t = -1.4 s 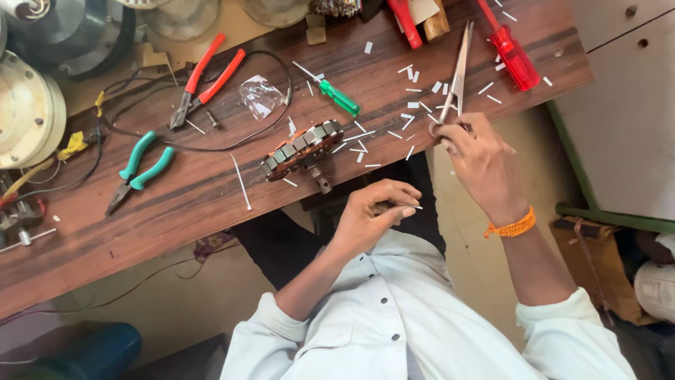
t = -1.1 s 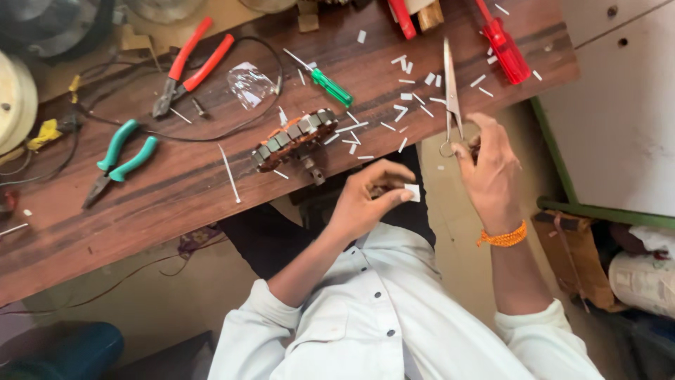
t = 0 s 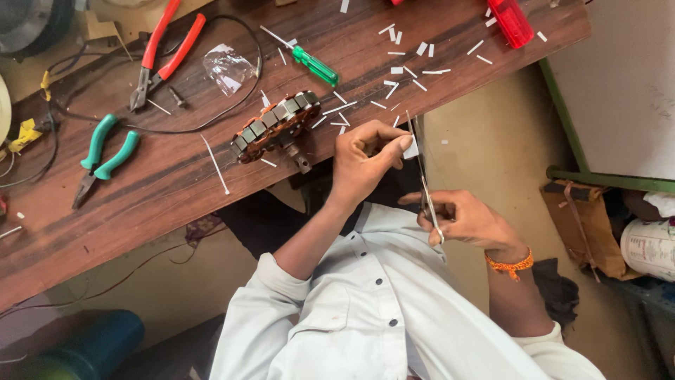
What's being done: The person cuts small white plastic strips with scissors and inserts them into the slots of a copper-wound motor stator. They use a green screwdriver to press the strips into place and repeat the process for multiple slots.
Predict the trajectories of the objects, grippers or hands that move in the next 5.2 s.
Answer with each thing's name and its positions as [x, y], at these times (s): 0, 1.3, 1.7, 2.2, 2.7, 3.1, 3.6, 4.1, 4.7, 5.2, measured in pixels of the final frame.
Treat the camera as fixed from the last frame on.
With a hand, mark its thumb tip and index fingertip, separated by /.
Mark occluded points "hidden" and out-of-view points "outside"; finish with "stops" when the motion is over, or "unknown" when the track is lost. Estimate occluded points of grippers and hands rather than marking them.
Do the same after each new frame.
steel scissors: [425, 185] [488, 154] [469, 154] [497, 140] [420, 197] [419, 197] [422, 193] [489, 145] [447, 180] [428, 197]
small white plastic strip: [410, 148] [420, 186] [412, 177] [411, 168] [401, 162] [397, 158] [398, 158] [390, 147] [408, 146] [404, 151]
left hand: [405, 141]/[406, 140] [413, 193]/[416, 183] [413, 183]/[412, 178] [406, 170]/[408, 152] [396, 154]/[398, 150] [392, 149]/[396, 145] [393, 149]/[396, 147] [394, 157]/[401, 137] [398, 148]/[406, 144] [399, 150]/[400, 157]
right hand: [427, 244]/[404, 205] [431, 185]/[434, 164] [418, 183]/[423, 164] [423, 179]/[432, 156] [426, 260]/[397, 216] [428, 256]/[403, 216] [433, 248]/[422, 227] [453, 214]/[447, 185] [439, 241]/[422, 203] [442, 245]/[426, 228]

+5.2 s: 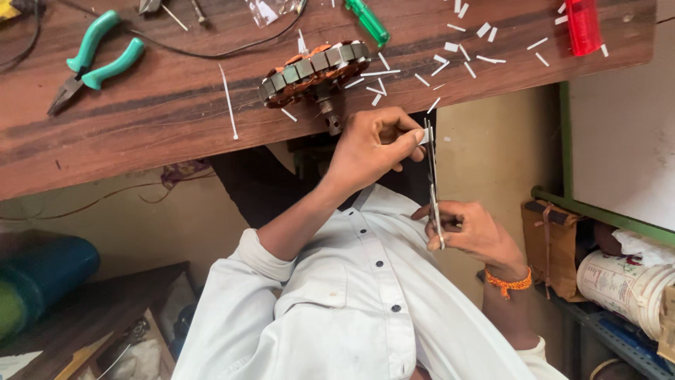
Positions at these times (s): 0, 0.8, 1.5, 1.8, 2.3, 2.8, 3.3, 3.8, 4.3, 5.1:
steel scissors: [433, 190] [437, 190] [519, 99] [533, 32] [516, 30] stops
small white plastic strip: [425, 135] [428, 134] [418, 150] [395, 157] [384, 161] [386, 152] [383, 155] [397, 155] [401, 158] [395, 169]
left hand: [421, 133]/[418, 140] [423, 130]/[421, 138] [411, 148]/[421, 146] [388, 158]/[394, 148] [377, 162]/[374, 157] [382, 152]/[387, 146] [375, 155]/[371, 154] [399, 160]/[397, 146] [395, 159]/[395, 153] [389, 171]/[390, 168]
right hand: [433, 241]/[419, 220] [436, 242]/[425, 225] [508, 153]/[519, 121] [536, 71]/[535, 54] [389, 161]/[390, 147] [392, 155]/[392, 149] [385, 154]/[389, 144] [409, 157]/[411, 147] [410, 152]/[413, 147] [396, 173]/[399, 164]

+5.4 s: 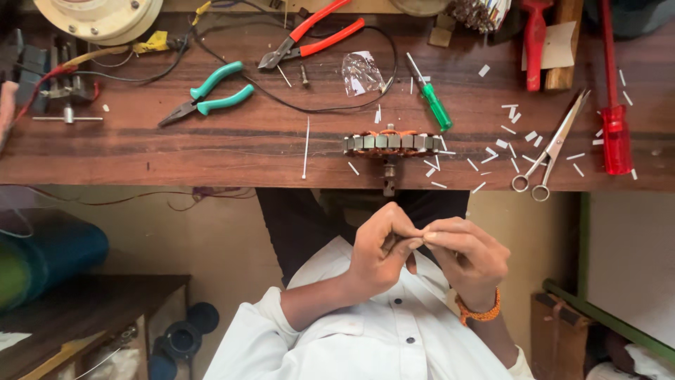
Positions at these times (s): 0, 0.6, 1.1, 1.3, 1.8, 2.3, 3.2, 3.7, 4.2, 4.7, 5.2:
copper-wound motor stator: [391, 144] [391, 144] [391, 144] [391, 144] [391, 144] [393, 144] [402, 143] [411, 152] [409, 152] [406, 133] [400, 140]
small white plastic strip: [433, 237] [424, 227] [428, 232] [430, 213] [434, 160] [429, 157] [423, 148] [439, 157] [440, 156] [424, 136] [416, 149]
left hand: [419, 240]/[415, 238] [416, 227]/[408, 219] [416, 246]/[425, 216] [417, 246]/[414, 232] [388, 169]/[382, 139] [406, 159]/[406, 129] [416, 161]/[420, 112] [426, 165]/[427, 132] [426, 162]/[419, 138] [416, 142]/[409, 115] [406, 147]/[405, 124]
right hand: [425, 237]/[433, 233] [422, 221]/[431, 217] [441, 232]/[444, 230] [429, 240]/[430, 238] [439, 154]/[447, 156] [435, 152]/[443, 158] [435, 155]/[436, 148] [441, 166]/[447, 157] [452, 163]/[445, 156] [432, 146]/[423, 133] [411, 164]/[424, 128]

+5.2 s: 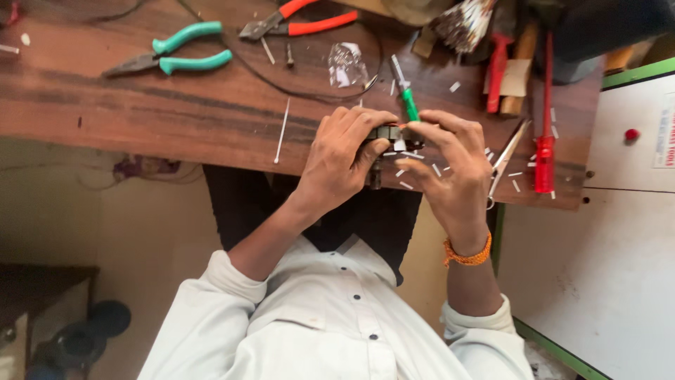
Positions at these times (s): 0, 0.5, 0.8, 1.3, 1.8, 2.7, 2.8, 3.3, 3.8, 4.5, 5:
copper-wound motor stator: [382, 135] [377, 156] [380, 151] [374, 160] [376, 162] [372, 161] [371, 158] [372, 155] [373, 149] [375, 147] [374, 137]
small white plastic strip: [400, 145] [390, 171] [394, 164] [382, 175] [380, 183] [379, 182] [376, 179] [380, 171] hidden hidden hidden
left hand: [388, 143]/[391, 120] [393, 164]/[384, 138] [391, 177]/[378, 123] [385, 175]/[366, 145] [384, 184]/[364, 156] [382, 193]/[359, 168] [379, 191]/[356, 165] [380, 188]/[376, 158] [382, 171]/[376, 150] [372, 166]/[377, 135] [368, 153]/[366, 105]
right hand: [394, 159]/[412, 125] [389, 175]/[404, 139] [389, 171]/[405, 132] [381, 180]/[394, 148] [380, 184]/[392, 157] [376, 189]/[388, 166] [374, 187]/[384, 162] [380, 182]/[390, 143] [381, 174]/[388, 136] [389, 159]/[393, 122] [394, 145]/[401, 112]

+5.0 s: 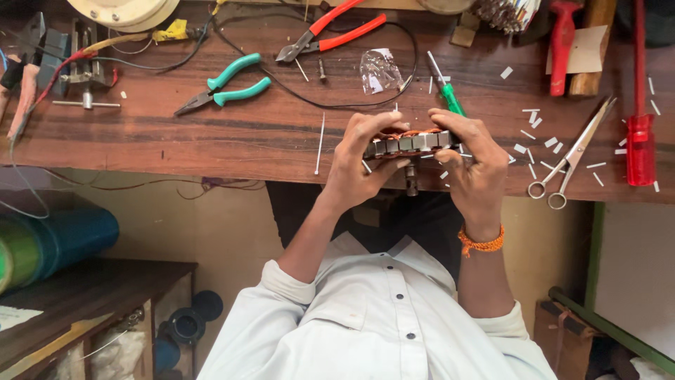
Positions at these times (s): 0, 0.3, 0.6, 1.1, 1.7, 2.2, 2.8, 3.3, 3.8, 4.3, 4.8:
copper-wound motor stator: [410, 145] [414, 143] [423, 145] [434, 152] [421, 143] [403, 136] [425, 132] [423, 134] [414, 148] [386, 153] [386, 153]
left hand: [406, 160]/[398, 115] [411, 158]/[414, 121] [421, 159]/[440, 118] [438, 167]/[458, 130] [425, 158]/[444, 130] [410, 148]/[419, 116] [441, 149]/[440, 119] [438, 151]/[437, 117] [426, 183]/[426, 126] [386, 186]/[362, 127] [334, 181]/[310, 161]
right hand: [429, 154]/[439, 115] [429, 171]/[451, 137] [440, 166]/[447, 147] [467, 161]/[465, 159] [450, 156]/[454, 156] [416, 144]/[431, 147] [448, 146]/[465, 138] [556, 136]/[553, 129] [626, 214]/[628, 206] [529, 207]/[525, 199] [543, 156]/[547, 153]

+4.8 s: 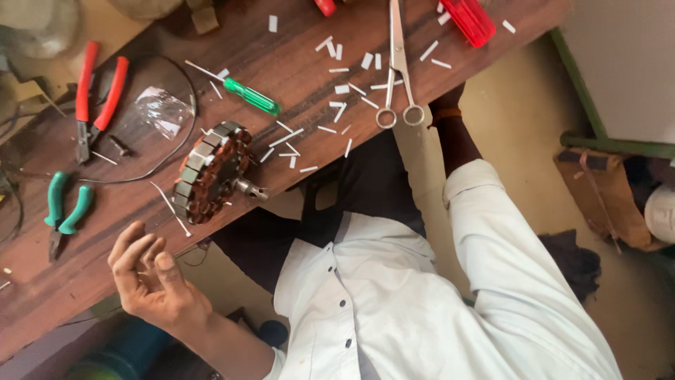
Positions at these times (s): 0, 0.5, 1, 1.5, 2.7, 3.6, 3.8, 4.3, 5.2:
steel scissors: [399, 58] [399, 58] [399, 58] [399, 58] [411, 66] [375, 226] [380, 222] [421, 176] [361, 175]
small white plastic strip: hidden hidden hidden hidden [345, 191] [356, 186] [357, 184] [370, 189] [257, 226]
left hand: [163, 251]/[148, 239] [173, 268]/[172, 250] [205, 281]/[199, 254] [281, 297]/[306, 244] [342, 198]/[346, 179] [349, 178]/[352, 174] [349, 177]/[354, 173] [364, 178]/[370, 177] [243, 228]/[253, 222]
right hand: [419, 42]/[422, 35] [419, 38]/[421, 31] [419, 35]/[420, 26] [430, 78]/[428, 65] [430, 119]/[448, 69] [388, 279]/[369, 232] [396, 273]/[377, 233] [422, 241]/[410, 200] [352, 227]/[346, 190]

